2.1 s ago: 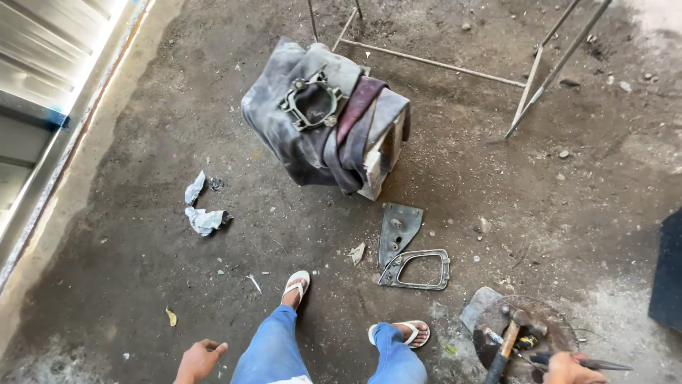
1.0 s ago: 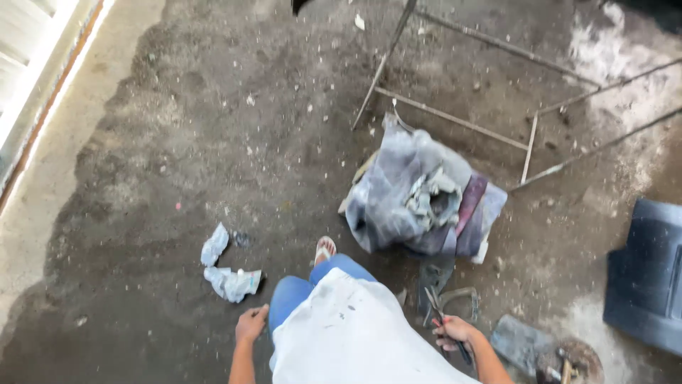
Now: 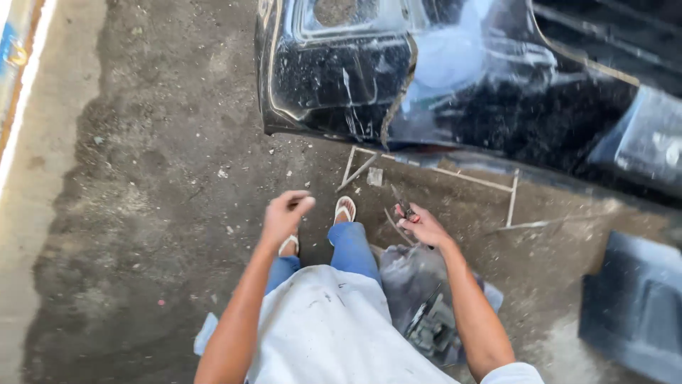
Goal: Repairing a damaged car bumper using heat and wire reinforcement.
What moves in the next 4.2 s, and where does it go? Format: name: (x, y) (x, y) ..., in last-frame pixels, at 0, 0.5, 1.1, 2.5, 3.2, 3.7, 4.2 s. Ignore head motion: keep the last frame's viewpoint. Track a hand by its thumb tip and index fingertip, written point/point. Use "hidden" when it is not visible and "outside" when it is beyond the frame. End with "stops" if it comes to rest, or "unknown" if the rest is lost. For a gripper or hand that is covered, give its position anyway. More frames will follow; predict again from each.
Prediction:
orange-handled long-nose pliers: (406, 211) hidden hidden hidden (396, 183) (402, 173) (398, 172)
cracked black car bumper: (480, 80) (473, 59) (467, 69) (478, 78) (428, 118) (419, 124) (412, 132)
left hand: (310, 201)/(306, 194) (363, 153)/(362, 141) (343, 133)/(352, 131) (351, 129)/(361, 128) (346, 132)/(355, 142) (341, 131)/(354, 139) (342, 134)/(353, 135)
right hand: (401, 220)/(398, 209) (409, 171)/(411, 163) (396, 150)/(398, 150) (415, 160)/(419, 151) (389, 176)/(396, 174) (391, 164)/(398, 153) (385, 161)/(394, 146)

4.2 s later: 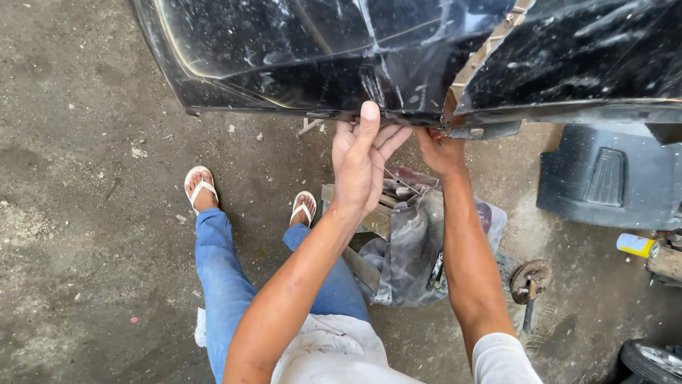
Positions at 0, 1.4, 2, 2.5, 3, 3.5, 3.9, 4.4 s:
cracked black car bumper: (426, 55) (421, 85) (384, 48) (368, 34) (368, 38) (369, 53) stops
left hand: (371, 110)/(376, 99) (373, 116)/(383, 93) (369, 92)/(368, 78) (374, 87)/(382, 78) (382, 94)/(381, 78) (381, 94)/(361, 69) stops
right hand: (411, 119)/(425, 94) (403, 120)/(410, 104) (411, 123)/(419, 115) (413, 115)/(423, 111) (411, 88)/(397, 76) (433, 105)/(429, 90) (430, 104)/(424, 86) (439, 102)/(426, 80)

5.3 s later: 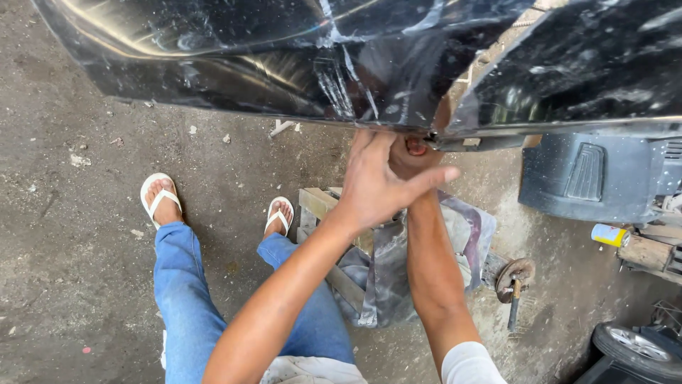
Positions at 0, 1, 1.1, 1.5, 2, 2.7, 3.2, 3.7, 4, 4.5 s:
orange-handled long-nose pliers: (417, 145) (410, 145) (411, 144) (407, 153) (404, 151) (400, 148) (372, 205) (342, 292) (337, 312) (392, 356)
cracked black car bumper: (384, 62) (460, 86) (461, 84) (466, 100) (462, 103) (457, 116) (324, 158) stops
left hand: (447, 172)/(410, 118) (427, 153)/(413, 149) (430, 155)/(417, 149) (431, 164)/(426, 149) (422, 165)/(410, 166) (459, 149)/(453, 137) (394, 196)/(382, 148) (374, 159)/(391, 136) (387, 147)/(407, 149) (383, 142)/(403, 131)
right hand: (437, 128)/(426, 101) (394, 141)/(398, 129) (396, 142)/(400, 132) (400, 147)/(403, 139) (376, 162)/(388, 143) (387, 135)/(397, 114) (352, 212)/(370, 176) (322, 307)/(318, 284) (318, 325)/(318, 300) (370, 354)/(375, 336)

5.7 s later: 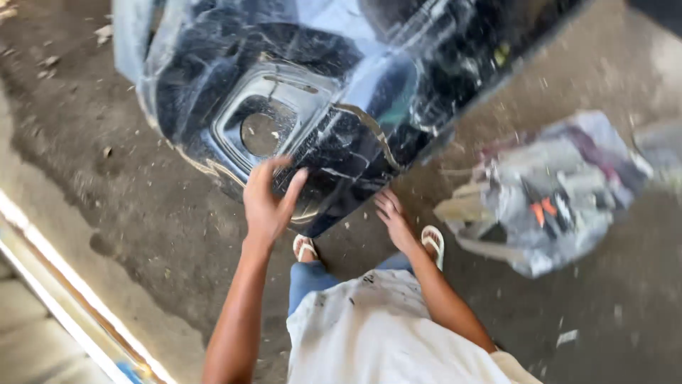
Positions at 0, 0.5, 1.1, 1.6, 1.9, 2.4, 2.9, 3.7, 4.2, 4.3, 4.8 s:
cracked black car bumper: (336, 91) (333, 36) (343, 7) (348, 9) (342, 14) (332, 29) (322, 28) (346, 67) stops
left hand: (308, 177)/(293, 164) (456, 114)/(489, 42) (460, 116)/(493, 42) (468, 102)/(497, 30) (466, 100)/(498, 29) (469, 96)/(502, 30) (469, 95)/(493, 31) (433, 163)/(433, 139) (441, 246)/(431, 240) (429, 254)/(419, 249) (398, 288)/(386, 288)
right hand: (391, 207)/(385, 196) (345, 208)/(342, 195) (326, 217)/(330, 210) (329, 223)/(329, 214) (335, 216)/(334, 199) (337, 218)/(341, 203) (331, 208)/(338, 194) (390, 243)/(398, 233) (537, 210)/(549, 197) (538, 206)/(550, 193) (547, 192)/(559, 188)

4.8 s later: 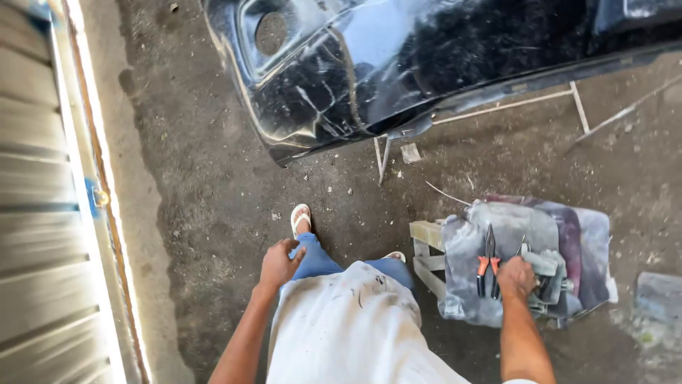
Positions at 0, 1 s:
right hand: (500, 257)/(514, 260) (543, 247)/(543, 248)

